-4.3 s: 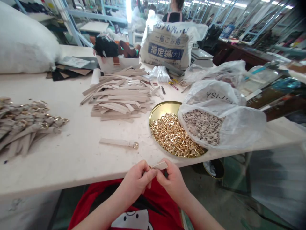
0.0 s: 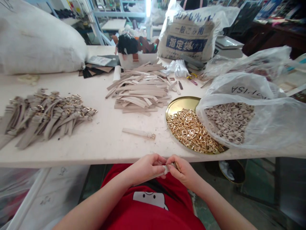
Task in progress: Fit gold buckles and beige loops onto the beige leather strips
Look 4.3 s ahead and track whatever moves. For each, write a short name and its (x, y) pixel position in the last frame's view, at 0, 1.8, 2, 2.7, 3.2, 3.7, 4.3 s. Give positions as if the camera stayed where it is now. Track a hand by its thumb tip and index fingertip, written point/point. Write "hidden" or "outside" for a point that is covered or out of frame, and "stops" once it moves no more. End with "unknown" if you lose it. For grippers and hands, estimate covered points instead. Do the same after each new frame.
beige leather strip with gold buckle: (162, 169) (135, 137) (133, 137) stops
beige leather strip: hidden (133, 104) (148, 131) (160, 173) (162, 163) (157, 144) (131, 146)
small beige loop: hidden hidden hidden (219, 125) (207, 120) (158, 121) (158, 121)
left hand: (166, 170)/(168, 167) (138, 105)/(138, 106) (147, 141)/(150, 134) (172, 163)/(172, 156) (172, 154)/(174, 149) (162, 140)/(162, 146) (133, 135)/(137, 138)
right hand: (169, 167)/(168, 168) (149, 128)/(146, 125) (160, 125)/(155, 123) (220, 126)/(220, 128) (207, 124)/(205, 118) (176, 128)/(176, 130) (136, 118)/(133, 116)

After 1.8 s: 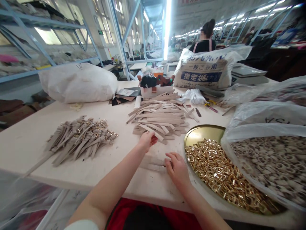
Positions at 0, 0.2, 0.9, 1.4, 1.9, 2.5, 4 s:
beige leather strip: (152, 132) (168, 165) outside (186, 215) (178, 183) (149, 180) (142, 175)
small beige loop: hidden hidden (261, 167) (242, 161) (178, 154) (178, 154) (169, 162)
left hand: (157, 133)/(157, 134) (167, 178)/(170, 169) (200, 220)/(200, 208) (198, 204)/(201, 196) (184, 179)/(184, 187) (153, 168)/(156, 171) (152, 167)/(155, 175)
right hand: (168, 159)/(165, 155) (181, 160)/(175, 155) (264, 169)/(264, 171) (243, 167)/(239, 158) (201, 166)/(200, 168) (155, 146)/(151, 144) (163, 159)/(159, 158)

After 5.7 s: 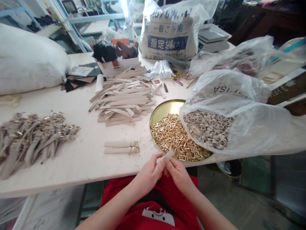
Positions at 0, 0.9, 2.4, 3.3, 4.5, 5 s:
beige leather strip: (156, 167) (126, 165) (123, 183) (127, 186) (135, 175) (126, 178)
gold buckle: (167, 162) (140, 156) (131, 170) (129, 183) (135, 173) (127, 175)
small beige loop: hidden hidden hidden hidden (178, 142) (142, 163)
left hand: (163, 161)/(164, 160) (137, 156)/(136, 160) (134, 172)/(133, 178) (136, 186)/(130, 193) (146, 171)/(143, 179) (135, 174)/(136, 181)
right hand: (166, 159)/(165, 166) (140, 157)/(140, 161) (137, 167)/(136, 169) (134, 183)/(137, 185) (177, 145)/(179, 141) (144, 163)/(146, 158)

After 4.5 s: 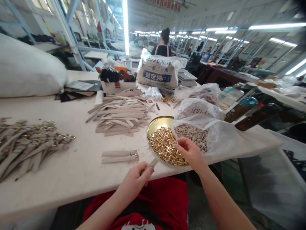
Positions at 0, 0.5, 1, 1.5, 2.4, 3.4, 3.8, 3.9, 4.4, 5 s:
beige leather strip: (143, 172) (136, 175) (133, 174) (131, 169) (133, 189) (135, 182) (137, 188) (137, 188) (118, 155) (117, 156)
gold buckle: (143, 171) (138, 172) (136, 173) (139, 169) (151, 173) (151, 171) (153, 178) (153, 178) (134, 154) hidden
small beige loop: (175, 144) (150, 160) (143, 166) (140, 169) (140, 184) (141, 178) (143, 185) (143, 185) (128, 156) hidden
left hand: (153, 167)/(150, 176) (144, 170)/(144, 178) (140, 170)/(141, 179) (138, 171)/(137, 164) (142, 190)/(139, 189) (143, 182)/(143, 181) (144, 188)/(141, 198) (144, 188)/(143, 198) (129, 160)/(128, 157) (121, 126)/(126, 124)
right hand: (175, 146)/(176, 144) (152, 159)/(152, 156) (144, 163)/(143, 163) (148, 160)/(143, 166) (144, 178)/(147, 175) (145, 172)/(145, 173) (146, 181)/(145, 182) (147, 182)/(145, 183) (134, 156)/(132, 155) (129, 155)/(128, 147)

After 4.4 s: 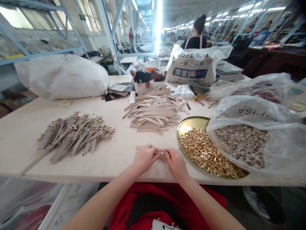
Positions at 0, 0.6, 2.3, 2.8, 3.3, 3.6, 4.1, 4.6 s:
beige leather strip: hidden (151, 120) (120, 169) (144, 198) (159, 202) (167, 180) (167, 170) (166, 185)
small beige loop: hidden hidden hidden (236, 142) (216, 151) (187, 160) (183, 156) (183, 165)
left hand: (161, 156)/(159, 153) (152, 123)/(157, 121) (127, 169)/(130, 170) (152, 168)/(159, 173) (169, 176)/(172, 179) (175, 169)/(175, 174) (173, 162)/(173, 168) (174, 173)/(173, 177)
right hand: (166, 153)/(163, 152) (161, 151)/(159, 143) unknown

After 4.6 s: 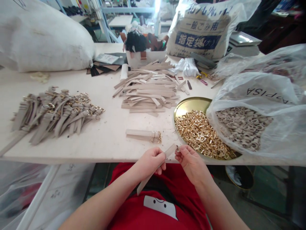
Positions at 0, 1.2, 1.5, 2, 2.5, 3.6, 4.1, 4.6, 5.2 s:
beige leather strip: (156, 168) (164, 150) (163, 149) (162, 155) (158, 159) (158, 164) (160, 171) (162, 171) (170, 151)
small beige loop: (177, 149) (169, 146) (170, 145) (167, 151) (161, 148) hidden hidden hidden hidden
gold buckle: hidden hidden hidden (192, 131) (172, 150) (166, 157) (163, 165) (162, 170) (170, 150)
left hand: (166, 157)/(165, 160) (174, 146)/(170, 153) (172, 144)/(169, 151) (168, 150)/(166, 157) (171, 149)/(170, 150) (168, 156)/(165, 163) (167, 166)/(164, 175) (170, 172)/(161, 177) (181, 151)/(173, 158)
right hand: (181, 146)/(180, 149) (212, 136)/(209, 134) (205, 126)/(201, 126) (194, 132)/(192, 133) (173, 151)/(171, 143) (170, 155)/(167, 156) (168, 166)/(167, 167) (168, 170)/(170, 174) (230, 121)/(229, 123)

